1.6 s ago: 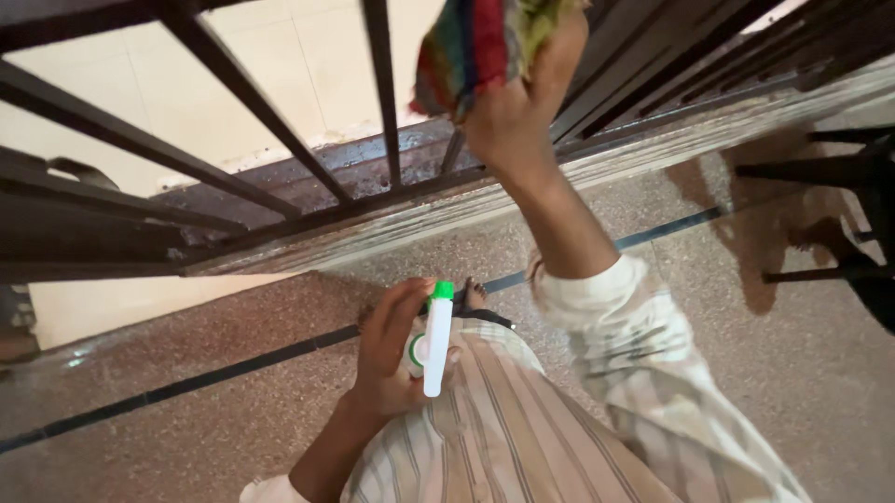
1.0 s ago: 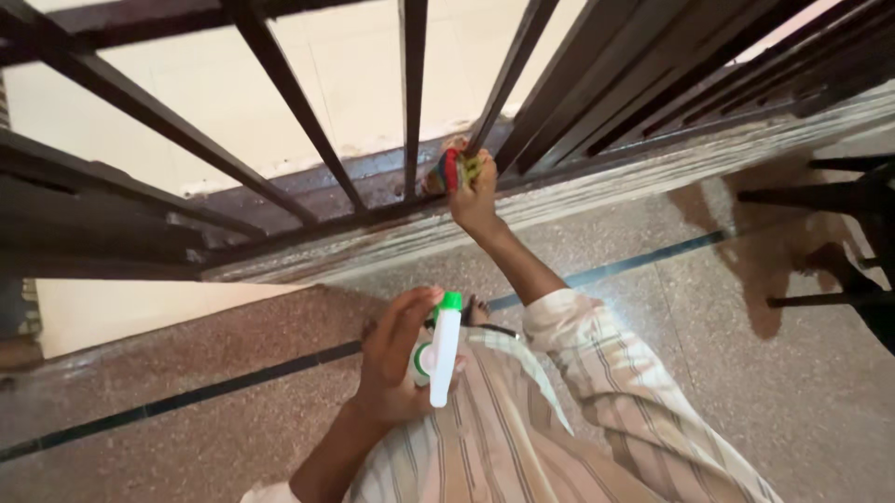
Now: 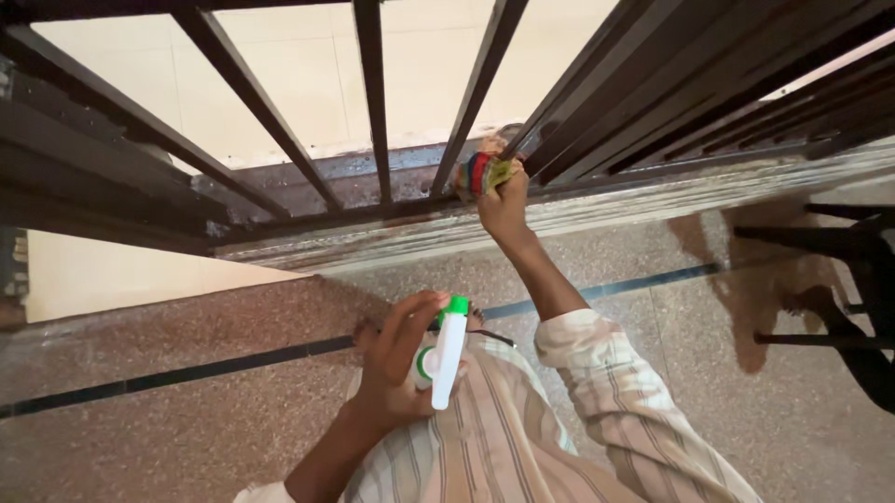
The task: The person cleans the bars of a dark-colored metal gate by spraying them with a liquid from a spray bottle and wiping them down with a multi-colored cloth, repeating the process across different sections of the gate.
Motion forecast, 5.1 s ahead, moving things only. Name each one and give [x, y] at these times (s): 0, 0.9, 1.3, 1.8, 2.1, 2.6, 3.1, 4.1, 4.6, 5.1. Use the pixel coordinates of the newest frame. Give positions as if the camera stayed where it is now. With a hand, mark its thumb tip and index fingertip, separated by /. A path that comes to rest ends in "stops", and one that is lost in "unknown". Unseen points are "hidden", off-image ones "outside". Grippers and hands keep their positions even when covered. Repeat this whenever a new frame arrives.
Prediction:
multi-colored cloth: [487, 169] [583, 60] [487, 163] [547, 110] [590, 50] [478, 179] [575, 66] [502, 144] [548, 68] [473, 171]
right hand: [474, 167]/[478, 178] [618, 46]/[625, 21] [491, 139]/[486, 141] [556, 75]/[561, 81] [571, 61]/[627, 13] [466, 176]/[474, 180] [557, 57]/[604, 28] [496, 116]/[489, 132] [542, 66]/[553, 66] [466, 179]/[470, 188]

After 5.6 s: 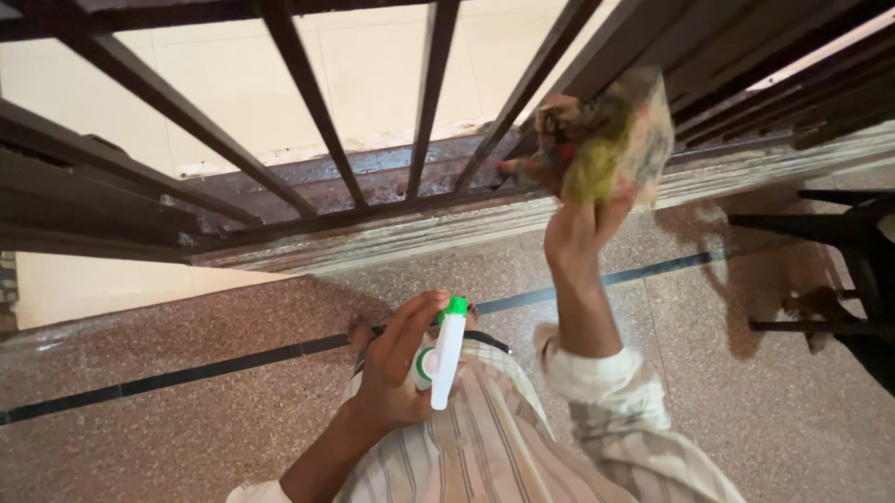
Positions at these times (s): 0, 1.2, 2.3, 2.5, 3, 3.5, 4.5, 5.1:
white spray bottle with green nozzle: [441, 359] [447, 367] [457, 368] [459, 365] [460, 361] [465, 356] [455, 362] [463, 363]
multi-colored cloth: [601, 144] [509, 166] [531, 259] [538, 234] [647, 156] [733, 71] [520, 194] [533, 241]
left hand: [460, 364]/[440, 300] [462, 371]/[445, 305] [472, 372]/[458, 308] [471, 368]/[462, 306] [473, 363]/[462, 301] [477, 364]/[466, 297] [463, 369]/[452, 303] [472, 364]/[465, 303]
right hand: [577, 174]/[597, 143] [502, 158]/[506, 152] [552, 229]/[519, 229] [592, 222]/[545, 209] [641, 179]/[654, 159] [687, 32]/[822, 17] [545, 187]/[525, 168] [548, 229]/[527, 199]

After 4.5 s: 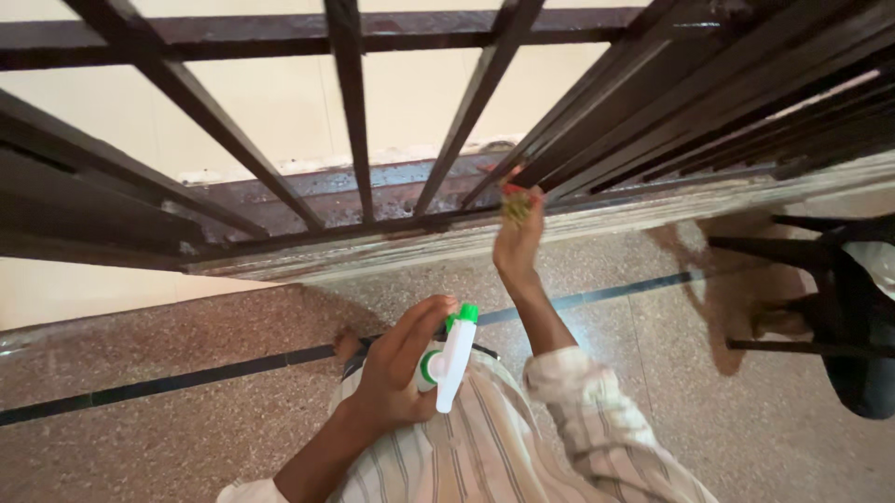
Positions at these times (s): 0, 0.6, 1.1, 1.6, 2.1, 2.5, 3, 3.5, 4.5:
multi-colored cloth: [516, 203] [527, 248] [524, 234] [522, 257] [568, 216] [668, 57] [581, 130] [530, 174] [484, 154]
left hand: [455, 369]/[447, 302] [464, 364]/[460, 303] [458, 365]/[453, 301] [453, 367]/[450, 302] [468, 370]/[466, 306] [466, 368]/[465, 307] [456, 378]/[455, 309] [456, 370]/[455, 309] [467, 366]/[468, 301]
right hand: [541, 196]/[522, 177] [542, 236]/[523, 207] [540, 239]/[521, 210] [563, 233]/[532, 209] [581, 212]/[591, 179] [634, 47]/[741, 9] [577, 117]/[580, 93] [519, 166]/[524, 158] [484, 146]/[483, 133]

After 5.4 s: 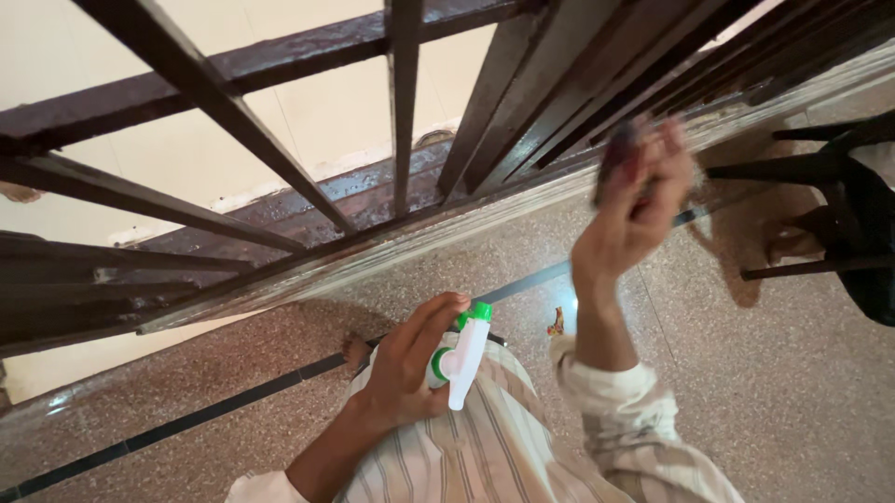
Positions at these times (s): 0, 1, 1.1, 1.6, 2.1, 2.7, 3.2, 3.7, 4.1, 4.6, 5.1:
white spray bottle with green nozzle: [460, 359] [460, 357] [461, 358] [462, 355] [465, 351] [464, 350] [460, 348] [460, 349] [462, 350] [459, 340] [445, 349]
multi-colored cloth: [625, 161] [492, 163] [492, 157] [575, 20] [550, 58] [524, 95] [526, 92] [466, 179] [497, 23] [500, 151] [492, 208]
left hand: [461, 368]/[459, 303] [465, 363]/[457, 302] [464, 363]/[458, 302] [468, 361]/[458, 298] [468, 357]/[458, 295] [469, 356]/[459, 293] [469, 353]/[455, 292] [471, 356]/[456, 293] [466, 355]/[458, 293] [473, 347]/[454, 284] [459, 350]/[444, 291]
right hand: [629, 162]/[634, 147] [486, 181]/[497, 157] [494, 168]/[507, 143] [542, 42]/outside [456, 218]/[448, 208] [520, 90]/[574, 44] [495, 121]/[576, 65] [454, 188]/[493, 163] [516, 47]/outside [470, 158]/[535, 144] [478, 207]/[501, 176]

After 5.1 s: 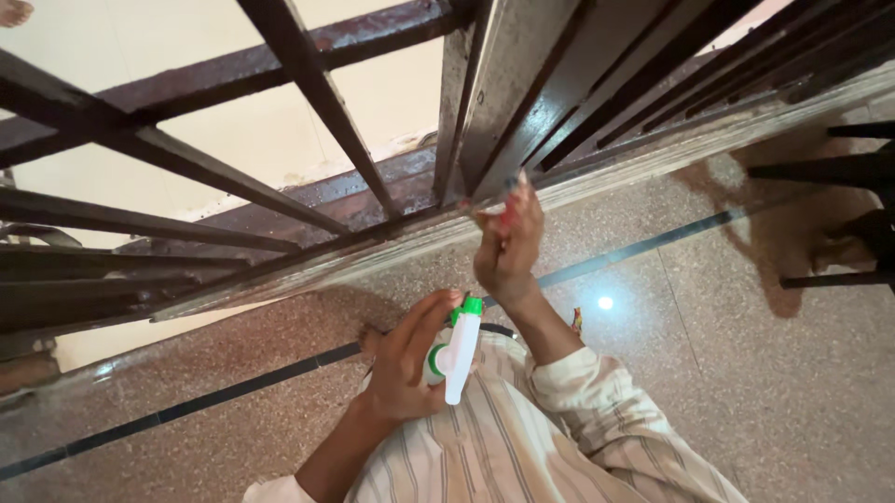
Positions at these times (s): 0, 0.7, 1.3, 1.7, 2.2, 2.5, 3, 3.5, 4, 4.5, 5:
white spray bottle with green nozzle: [454, 355] [470, 351] [485, 351] [482, 354] [473, 357] [459, 362] [453, 368] [455, 367] [448, 353] [441, 351] [433, 352]
multi-colored cloth: [506, 210] [490, 165] [522, 122] [554, 96] [477, 176] [508, 208] [504, 241] [599, 172] [481, 138] [504, 158] [571, 107]
left hand: [469, 356]/[454, 296] [486, 353]/[467, 294] [500, 356]/[478, 296] [496, 359]/[472, 299] [492, 359]/[472, 301] [479, 364]/[458, 305] [468, 373]/[460, 310] [470, 370]/[465, 308] [470, 356]/[456, 294] [466, 355]/[455, 293] [450, 361]/[449, 295]
right hand: [491, 208]/[516, 177] [471, 156]/[480, 147] [525, 105]/[546, 63] [552, 71]/[564, 34] [470, 164]/[478, 140] [495, 211]/[501, 194] [499, 251]/[508, 223] [593, 174]/[625, 151] [458, 165]/[446, 146] [498, 179]/[539, 159] [546, 120]/[601, 65]

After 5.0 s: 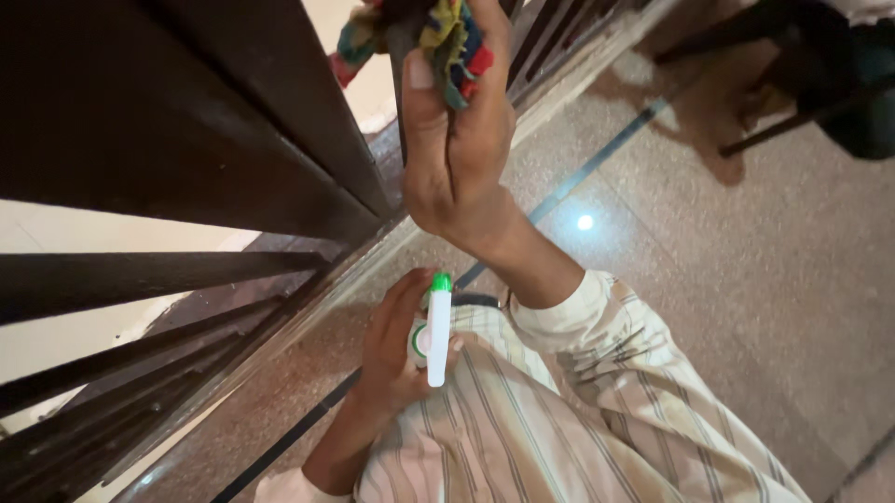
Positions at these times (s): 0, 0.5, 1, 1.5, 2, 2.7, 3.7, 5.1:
white spray bottle with green nozzle: [434, 335] [401, 321] [381, 346] [372, 346] [368, 351] [422, 337] [430, 337] [433, 336]
multi-colored cloth: [434, 42] [380, 181] [252, 228] [266, 206] [278, 185] [412, 92] [497, 214] [422, 217]
left hand: [454, 337]/[427, 277] [427, 322]/[389, 266] [410, 330]/[353, 285] [405, 333]/[350, 289] [409, 331]/[353, 285] [449, 325]/[390, 285] [452, 324]/[393, 291] [456, 326]/[398, 287]
right hand: [415, 66]/outside [379, 194]/[368, 167] [234, 251]/[165, 144] [321, 240]/[299, 204] [257, 183]/[217, 109] [376, 105]/[325, 28] [494, 222]/[498, 197] [429, 225]/[416, 204]

